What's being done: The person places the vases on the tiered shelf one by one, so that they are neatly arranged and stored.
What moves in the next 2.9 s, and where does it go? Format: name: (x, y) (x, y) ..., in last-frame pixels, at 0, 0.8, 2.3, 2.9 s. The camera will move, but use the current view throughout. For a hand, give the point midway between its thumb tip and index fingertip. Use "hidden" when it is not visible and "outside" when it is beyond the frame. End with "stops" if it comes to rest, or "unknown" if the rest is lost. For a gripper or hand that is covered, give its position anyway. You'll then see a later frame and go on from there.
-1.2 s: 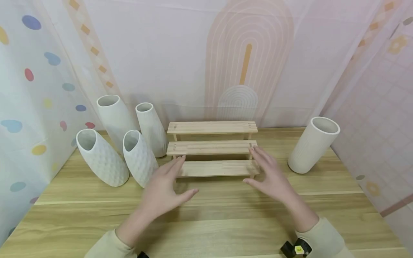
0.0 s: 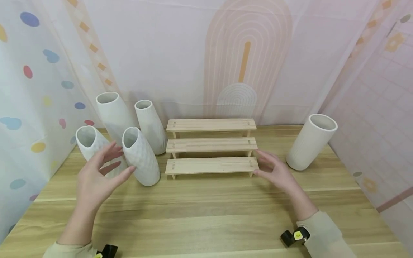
white diamond-textured vase with heart-shaped mouth: (141, 157) (142, 157) (205, 149) (232, 145)
left hand: (118, 155) (128, 147) (194, 136) (225, 133)

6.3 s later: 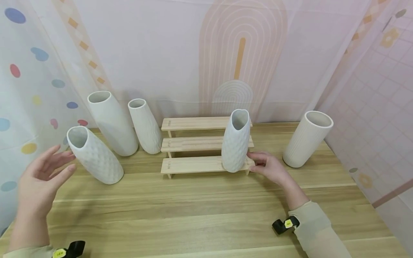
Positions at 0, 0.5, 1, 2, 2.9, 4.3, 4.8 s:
white diamond-textured vase with heart-shaped mouth: (95, 156) (96, 156) (95, 156) (148, 148) (183, 144) stops
left hand: (62, 157) (76, 146) (78, 146) (131, 134) (170, 129) (131, 111) (130, 102)

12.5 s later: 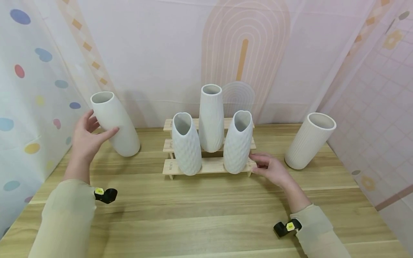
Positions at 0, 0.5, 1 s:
left hand: (99, 117) (108, 119) (108, 120)

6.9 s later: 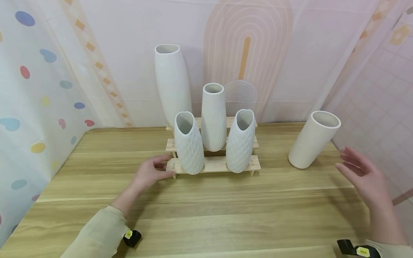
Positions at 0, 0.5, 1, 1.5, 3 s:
white cylindrical vase: (314, 140) (314, 140) (314, 140) (313, 140) (269, 98)
right hand: (329, 155) (318, 145) (298, 143) (297, 143) (255, 104)

